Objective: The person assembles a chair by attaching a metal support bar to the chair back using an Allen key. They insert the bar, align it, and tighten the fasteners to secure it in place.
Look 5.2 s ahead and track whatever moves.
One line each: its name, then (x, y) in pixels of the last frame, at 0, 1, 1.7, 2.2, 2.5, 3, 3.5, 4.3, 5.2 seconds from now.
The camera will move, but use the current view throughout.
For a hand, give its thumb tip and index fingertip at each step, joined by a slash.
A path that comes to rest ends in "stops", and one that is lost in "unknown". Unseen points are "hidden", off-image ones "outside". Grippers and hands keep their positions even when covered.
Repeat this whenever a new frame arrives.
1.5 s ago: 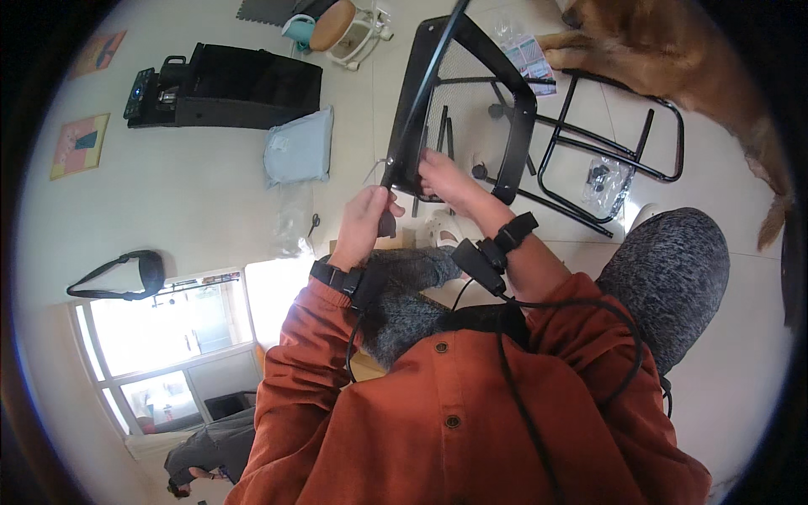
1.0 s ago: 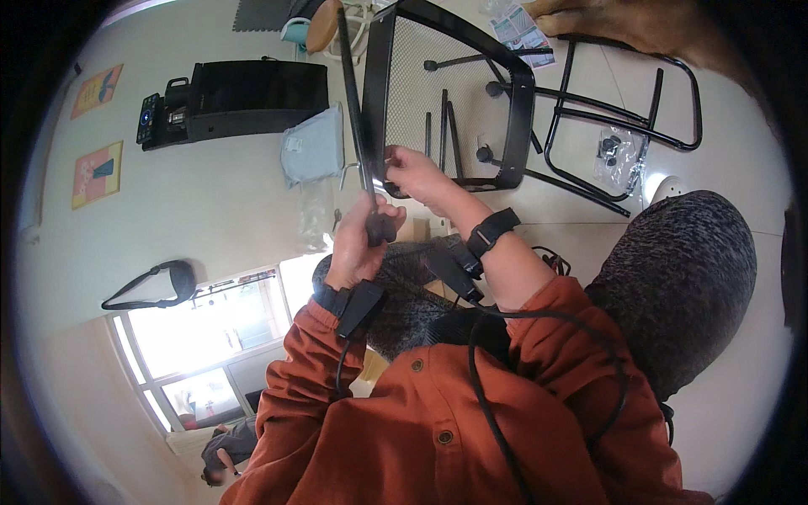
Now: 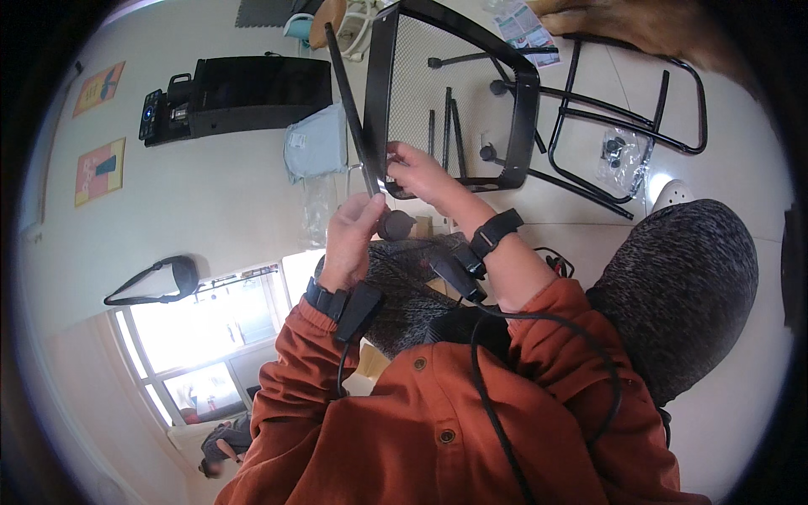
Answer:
black mesh basket frame: (452, 101) (449, 93) (442, 94) (445, 95) (432, 94) (432, 90) (439, 89) (432, 86) (398, 103)
black support bar with caster: (357, 133) (490, 135) (494, 132) (501, 125) (485, 130) (488, 134) (492, 140) (494, 134) (466, 142)
silver Allen key: (351, 174) (352, 167) (351, 167) (353, 165) (339, 167) (351, 167) (352, 168) (363, 165) (379, 150)
left hand: (377, 198)/(381, 203) (354, 178)/(345, 167) (359, 179)/(341, 164) (361, 169)/(350, 151) (368, 172)/(370, 152) (404, 164)/(402, 141) (348, 180)/(338, 164) (354, 169)/(356, 157) (373, 168)/(374, 152)
right hand: (384, 166)/(377, 157) (391, 170)/(386, 160) (397, 164)/(394, 156) (419, 156)/(415, 158) (429, 149)/(421, 139) (423, 157)/(413, 151) (401, 167)/(398, 168) (384, 142)/(392, 170) (388, 181)/(389, 162)

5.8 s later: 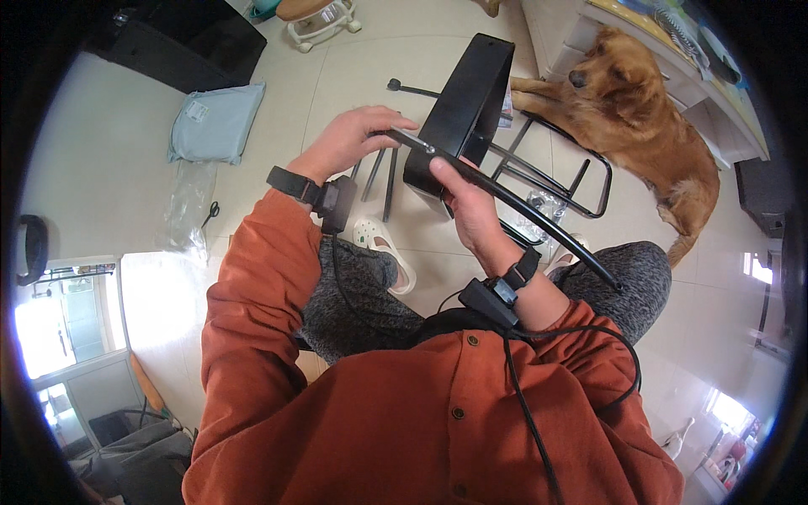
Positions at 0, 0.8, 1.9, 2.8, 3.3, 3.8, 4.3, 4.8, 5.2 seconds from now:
black mesh basket frame: (465, 114) (473, 113) (483, 125) (481, 127) (479, 124) (475, 124) (480, 124) (486, 120) (476, 123)
black support bar with caster: (508, 197) (516, 206) (508, 210) (490, 206) (473, 215) (466, 220) (472, 221) (475, 224) (457, 223)
silver Allen key: (412, 139) (405, 139) (423, 126) (420, 135) (401, 133) (400, 133) (398, 131) (398, 135) (392, 131)
left hand: (393, 145)/(412, 125) (410, 142)/(396, 137) (420, 142)/(406, 139) (419, 124)/(409, 146) (395, 126)/(398, 147) (392, 126)/(397, 149) (388, 120)/(393, 146) (388, 121)/(391, 149) (384, 121)/(385, 147)
right hand: (439, 161)/(434, 164) (439, 151)/(427, 168) (420, 149)/(408, 162) (416, 151)/(403, 159) (408, 160)/(395, 153) (408, 153)/(397, 153) (416, 152)/(399, 154) (425, 159)/(407, 163) (408, 154)/(389, 155)

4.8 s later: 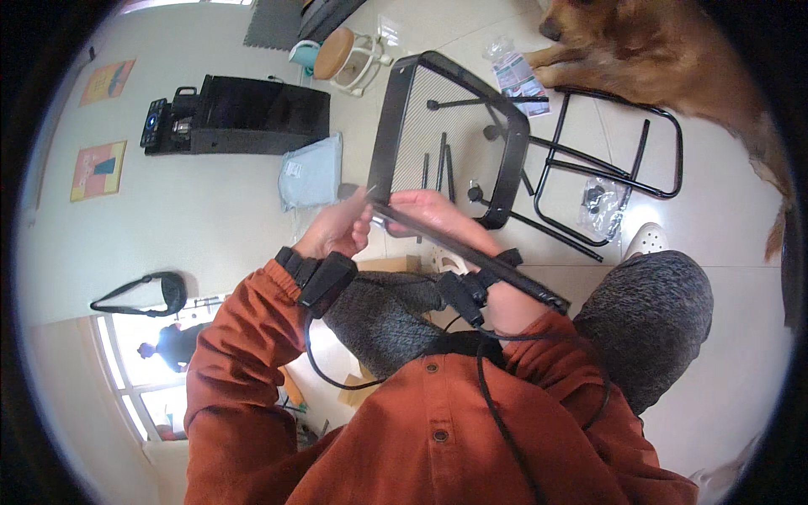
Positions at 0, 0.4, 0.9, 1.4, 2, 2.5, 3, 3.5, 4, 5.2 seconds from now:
black mesh basket frame: (449, 141) (450, 145) (452, 142) (447, 139) (447, 137) (444, 139) (440, 143) (437, 142) (431, 144) (426, 147)
black support bar with caster: (465, 250) (455, 250) (455, 248) (465, 235) (469, 229) (472, 225) (469, 223) (473, 215) (467, 212) (387, 156)
silver Allen key: (370, 193) (365, 192) (365, 191) (372, 183) (376, 197) (376, 201) (377, 199) (380, 206) (362, 199) (379, 193)
left hand: (359, 186)/(365, 208) (357, 186)/(362, 207) (356, 185)/(361, 205) (362, 181)/(369, 199) (370, 193)/(365, 203) (371, 197)/(366, 206) (372, 187)/(371, 206) (376, 203)/(375, 212) (359, 200)/(365, 208) (390, 210)/(379, 199)
right hand: (391, 208)/(381, 215) (383, 205)/(372, 210) (375, 230)/(368, 214) (385, 198)/(374, 207) (390, 202)/(384, 217) (390, 201)/(390, 217) (387, 200)/(383, 214) (388, 198)/(386, 212) (381, 213)/(379, 212) (416, 210)/(407, 194)

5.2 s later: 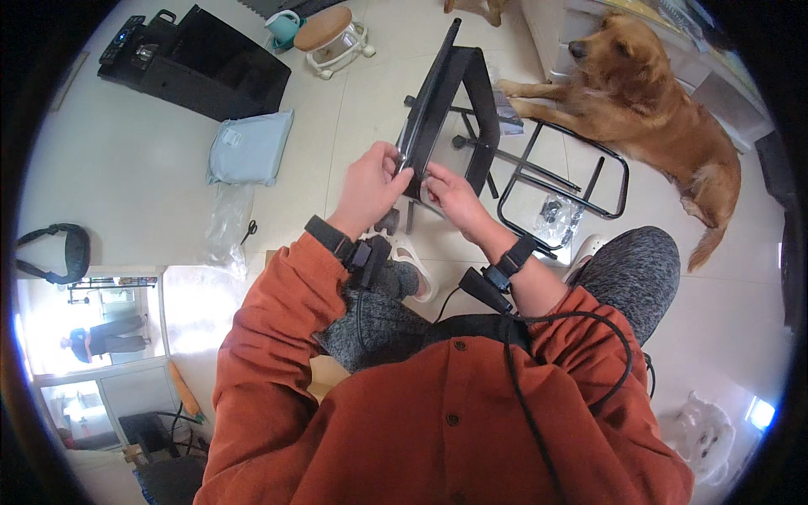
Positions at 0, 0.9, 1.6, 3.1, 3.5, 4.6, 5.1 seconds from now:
black mesh basket frame: (454, 124) (449, 134) (455, 123) (458, 139) (457, 140) stops
black support bar with caster: (417, 120) (418, 126) (423, 117) (378, 164) (377, 161) (374, 166) (370, 161)
silver Allen key: (399, 151) (413, 144) (388, 184) (310, 196) (309, 197) (297, 193) (313, 202)
small flat wrench: hidden (437, 189) (427, 179) (414, 174) (412, 174) (408, 176) hidden
left hand: (407, 171)/(394, 158) (390, 150)/(403, 136) (399, 178)/(407, 162) (354, 172)/(366, 156) (395, 176)/(385, 175) (350, 161)/(352, 155) (388, 179)/(393, 202)
right hand: (426, 180)/(414, 163) (443, 188)/(436, 180) (424, 165)/(425, 172) (396, 180)/(391, 186) (398, 181)/(389, 183) (393, 181)/(386, 187) (390, 179)/(376, 181)

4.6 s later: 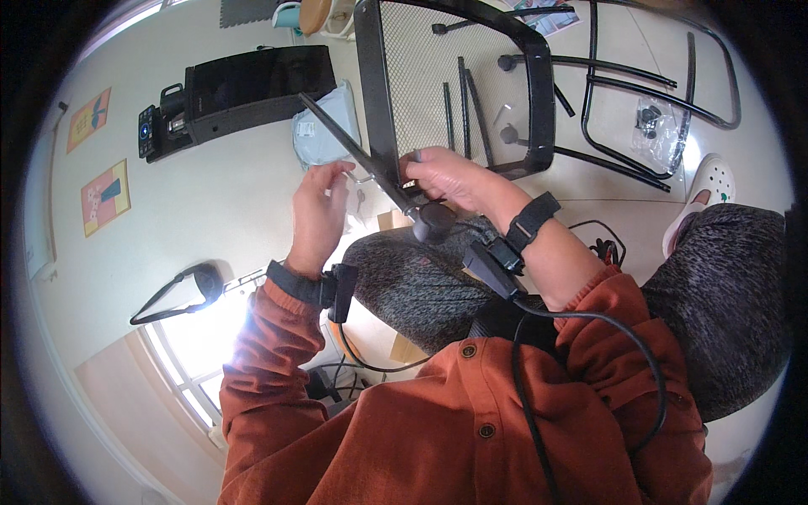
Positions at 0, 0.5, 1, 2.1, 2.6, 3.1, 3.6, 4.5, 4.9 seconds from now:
black mesh basket frame: (454, 91) (456, 86) (459, 81) (460, 83) (460, 82) (464, 87) (444, 96) (433, 97) (427, 97)
silver Allen key: (359, 178) (377, 179) (379, 178) hidden (378, 172) (477, 148) (575, 137) stops
small flat wrench: (414, 157) hidden hidden hidden hidden hidden hidden (585, 176) (585, 176)
left hand: (343, 173)/(347, 163) (372, 188)/(391, 205) (377, 183)/(372, 163) (368, 162)/(397, 189) (369, 167)/(373, 157) (373, 176)/(370, 165) (383, 163)/(354, 135) (350, 145)/(346, 120) (351, 142)/(349, 117)
right hand: (396, 171)/(392, 181) (397, 166)/(387, 173) (399, 159)/(392, 166) (401, 158)/(389, 170) (400, 161)/(390, 165) (502, 143)/(500, 146) (601, 188)/(605, 192) (581, 140)/(582, 142) (579, 140)/(580, 141)

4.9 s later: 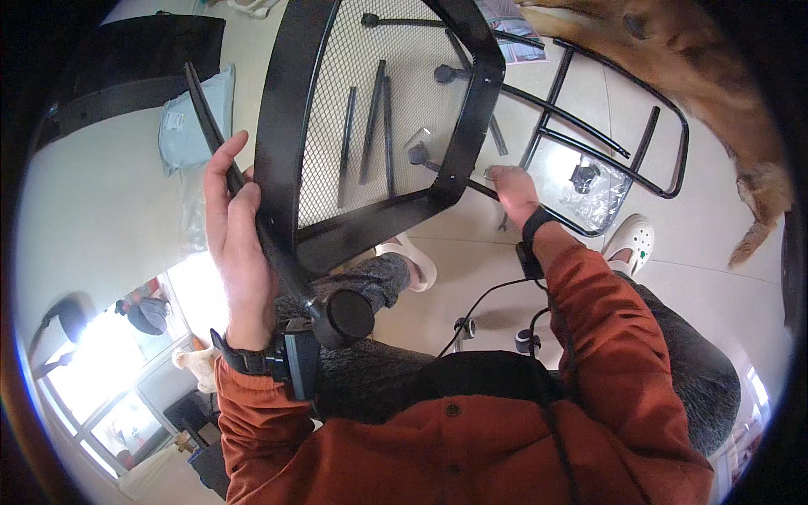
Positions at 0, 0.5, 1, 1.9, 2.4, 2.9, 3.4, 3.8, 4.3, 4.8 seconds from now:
black mesh basket frame: (374, 126) (374, 134) (369, 134) (370, 122) (347, 176) (361, 169) (391, 168) (411, 159) (426, 139) (416, 138)
black support bar with caster: (252, 212) (271, 206) (271, 208) (299, 151) (289, 199) (297, 207) (298, 203) (289, 200) (266, 179) (256, 175)
silver Allen key: (487, 173) (509, 161) (400, 203) (254, 244) (304, 247) (319, 260) (311, 272) (305, 262) (284, 283) (293, 263)
left hand: (244, 187)/(243, 137) (254, 177)/(261, 136) (242, 195)/(219, 147) (240, 269)/(250, 241) (285, 257)/(284, 243) (300, 269)/(294, 258) (303, 281)/(288, 276) (297, 261)/(293, 268) (277, 280)/(284, 252) (270, 272)/(281, 249)
right hand: (496, 177)/(496, 177) (513, 164)/(515, 171) (432, 207)/(409, 193) (330, 253)/(387, 187) (330, 283)/(329, 250) (330, 299)/(327, 257) (323, 300)/(326, 260) (299, 288)/(317, 267) (296, 291)/(291, 252) (289, 294)/(305, 269)

